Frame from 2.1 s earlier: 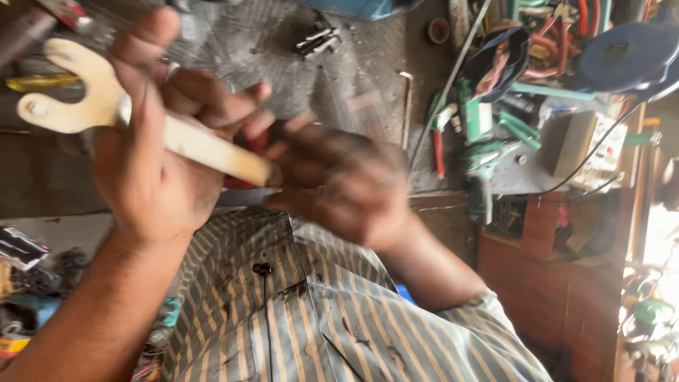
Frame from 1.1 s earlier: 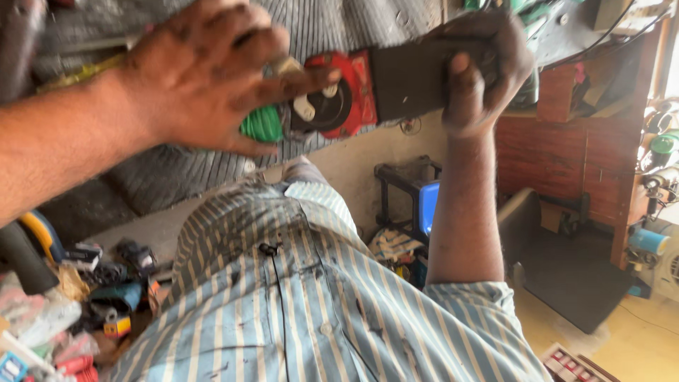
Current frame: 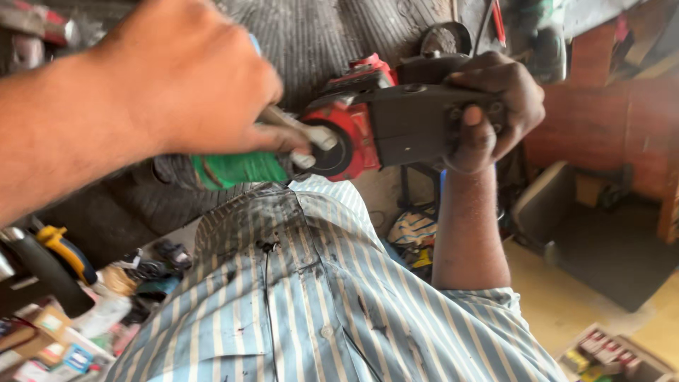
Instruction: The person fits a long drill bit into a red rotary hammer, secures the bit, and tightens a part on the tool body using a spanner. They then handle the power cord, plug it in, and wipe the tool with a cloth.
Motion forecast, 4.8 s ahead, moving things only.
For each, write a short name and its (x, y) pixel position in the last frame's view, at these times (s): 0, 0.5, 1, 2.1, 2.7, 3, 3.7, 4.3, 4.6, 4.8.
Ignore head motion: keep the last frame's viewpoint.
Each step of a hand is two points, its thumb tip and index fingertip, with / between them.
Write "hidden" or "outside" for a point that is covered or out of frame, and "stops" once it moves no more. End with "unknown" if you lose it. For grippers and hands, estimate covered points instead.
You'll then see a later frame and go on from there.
red and black rotary hammer: (355, 125) (340, 135) (341, 150) (344, 217) (339, 275) (335, 285) (353, 195) (299, 61) (301, 71) (298, 69)
flat metal pin spanner: (274, 120) (249, 136) (248, 162) (252, 274) (228, 363) (231, 334) (236, 280) (296, 103) outside (156, 55)
left hand: (280, 159)/(226, 103) (273, 170)/(224, 119) (269, 187)/(223, 143) (242, 268)/(226, 248) (199, 346)/(200, 319) (179, 367)/(184, 342) (260, 289)/(213, 271) (348, 144)/(350, 139) outside outside
right hand: (476, 113)/(466, 78) (448, 125)/(439, 94) (455, 153)/(446, 120) (467, 284)/(458, 243) (450, 328)/(448, 310) (448, 346)/(451, 332) (507, 242)/(483, 195) outside (467, 3)/(415, 1) (465, 4)/(410, 5)

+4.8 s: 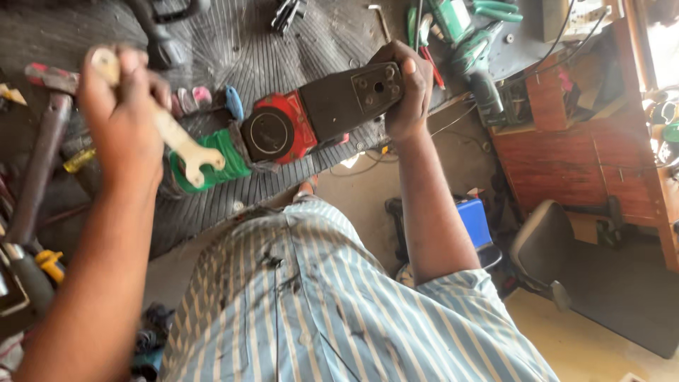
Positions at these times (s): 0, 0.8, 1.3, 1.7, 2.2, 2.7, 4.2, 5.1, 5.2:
red and black rotary hammer: (284, 127) (271, 125) (287, 123) (299, 131) (292, 136) (281, 120) (282, 144) (283, 132) (282, 118)
flat metal pin spanner: (164, 125) (156, 78) (228, 149) (235, 176) (223, 179) (278, 169) (285, 152) (288, 175) (227, 144)
left hand: (134, 57)/(133, 58) (132, 129)/(151, 116) (199, 171)/(207, 150) (212, 196)/(222, 176) (199, 197)/(200, 174) (304, 216)/(296, 205) (413, 155)/(388, 113) (393, 221)/(368, 213) (346, 165)/(323, 159)
right hand: (412, 65)/(374, 73) (355, 79)/(346, 73) (384, 82)/(374, 77) (406, 96)/(386, 87) (399, 107)/(378, 96) (389, 65)/(380, 64) (362, 116)/(373, 88) (351, 87)/(376, 58) (352, 84)/(373, 51)

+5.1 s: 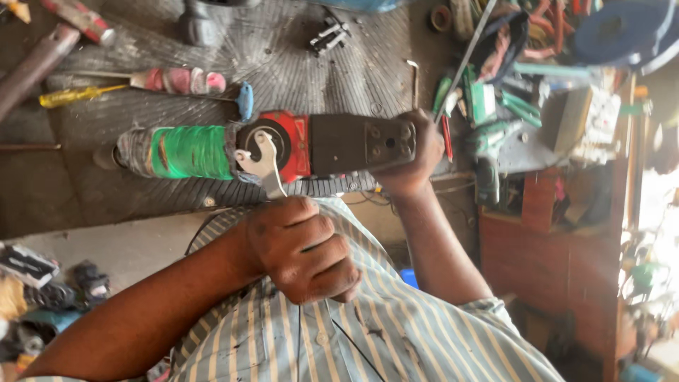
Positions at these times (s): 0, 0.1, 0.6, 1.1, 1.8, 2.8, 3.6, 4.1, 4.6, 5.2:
red and black rotary hammer: (284, 146) (290, 133) (277, 148) (261, 154) (271, 189) stops
flat metal pin spanner: (274, 189) (224, 137) (148, 74) (148, 74) hidden hidden hidden hidden hidden hidden
black power cord with yellow plug: hidden hidden hidden hidden (319, 214) (290, 231) (323, 245) (313, 220) (284, 233) (291, 237)
left hand: (362, 270)/(339, 253) (335, 199)/(315, 185) (211, 168)/(210, 96) (191, 168)/(190, 115) (286, 223)/(297, 216) (316, 231)/(323, 226) (331, 250)/(327, 231) (284, 239)/(290, 253) (260, 205)/(245, 205) (214, 199)/(224, 191)
right hand: (366, 125)/(399, 108) (368, 122)/(399, 100) (355, 140)/(390, 112) (352, 193)/(373, 187) (303, 226)/(306, 222) (291, 255)/(299, 255) (308, 251)/(344, 230) (331, 238)/(319, 237) (311, 234)/(317, 251) (330, 228)/(335, 249)

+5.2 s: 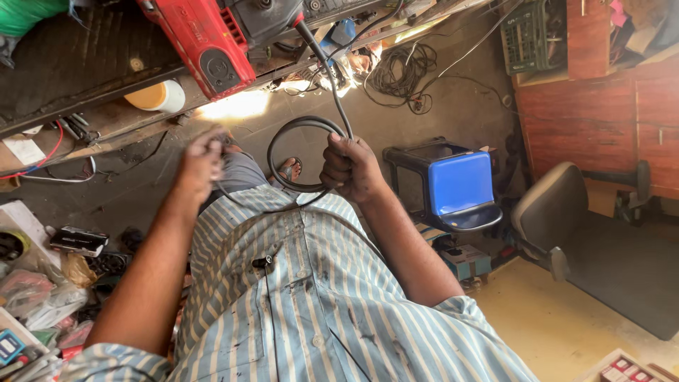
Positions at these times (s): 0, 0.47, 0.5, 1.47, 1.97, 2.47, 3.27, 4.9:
black power cord with yellow plug: (304, 157) (300, 146) (297, 145) (281, 127) (323, 107) (296, 136) (302, 128) hidden
left hand: (218, 140)/(226, 130) (267, 123)/(277, 100) (268, 125)/(278, 100) outside (312, 103)/(329, 78) (310, 165)/(305, 142) (268, 195)/(275, 180) unknown
right hand: (339, 133)/(351, 155) (324, 120)/(315, 138) (323, 120)/(318, 138) (315, 118)/(312, 129) (338, 105)/(339, 99) (308, 169)/(319, 139) (309, 166)/(319, 144) (379, 58)/(383, 33)

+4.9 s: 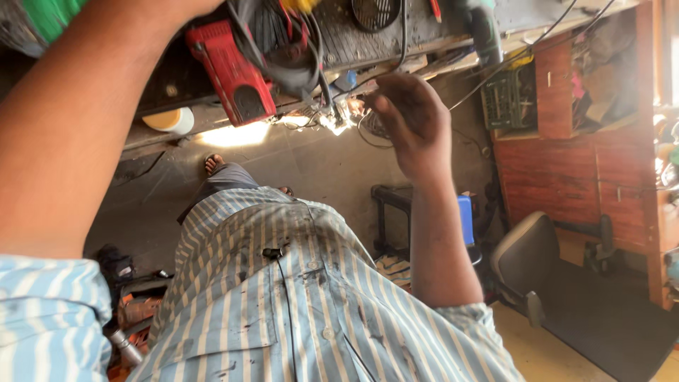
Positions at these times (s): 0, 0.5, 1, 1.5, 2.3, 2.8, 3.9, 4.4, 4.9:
red and black rotary hammer: (217, 42) (217, 42) (276, 73) (249, 107) (174, 72) outside (224, 63) (224, 56) (249, 93)
black power cord with yellow plug: hidden (329, 106) (375, 122) (351, 129) (266, 127) hidden (374, 93) (372, 86) (403, 93)
pink and navy cloth: hidden hidden outside outside outside (238, 13) (250, 126) (229, 203) (203, 57)
right hand: (377, 104)/(382, 84) (323, 98)/(368, 45) (361, 103)/(359, 95) (335, 102)/(321, 112) outside (333, 88)/(339, 32) (313, 83)/(329, 82) (316, 72)/(322, 68) (351, 101)/(338, 111)

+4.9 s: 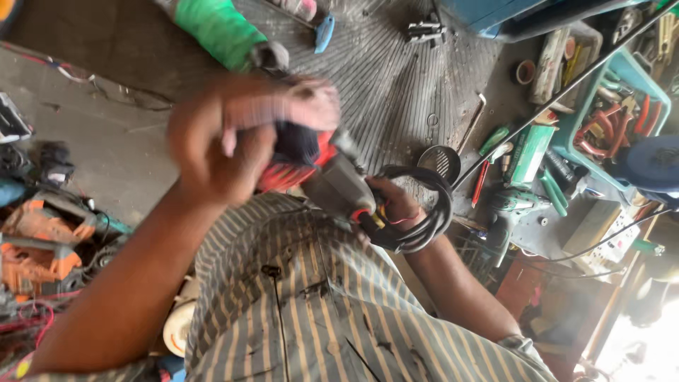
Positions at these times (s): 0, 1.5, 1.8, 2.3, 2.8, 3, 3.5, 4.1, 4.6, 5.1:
red and black rotary hammer: (297, 138) (329, 82) (322, 81) (305, 76) (312, 79) (313, 85) (334, 103) (284, 141) (265, 149) (245, 127)
black power cord with yellow plug: (412, 209) (411, 196) (425, 177) (419, 174) (413, 178) (413, 188) (440, 203) (399, 227) (388, 201) (364, 174)
pink and navy cloth: (286, 122) (286, 62) (278, 55) (369, 109) (264, 52) (284, 44) (329, 72) (272, 112) (215, 3) hidden
left hand: (279, 144)/(287, 113) (284, 93)/(277, 38) (277, 118)/(291, 91) (360, 135)/(372, 124) (253, 79)/(225, 27) (303, 127)/(285, 38) (319, 155)/(328, 57) (285, 185)/(278, 119) (304, 64)/(306, 59) outside
right hand: (369, 187)/(353, 184) (369, 168)/(381, 115) (383, 146)/(374, 115) (395, 139)/(377, 125) (384, 159)/(370, 113) (379, 163)/(369, 128) (421, 173)/(392, 153) (375, 200)/(349, 187) (359, 179)/(330, 171) (330, 148)/(300, 145)

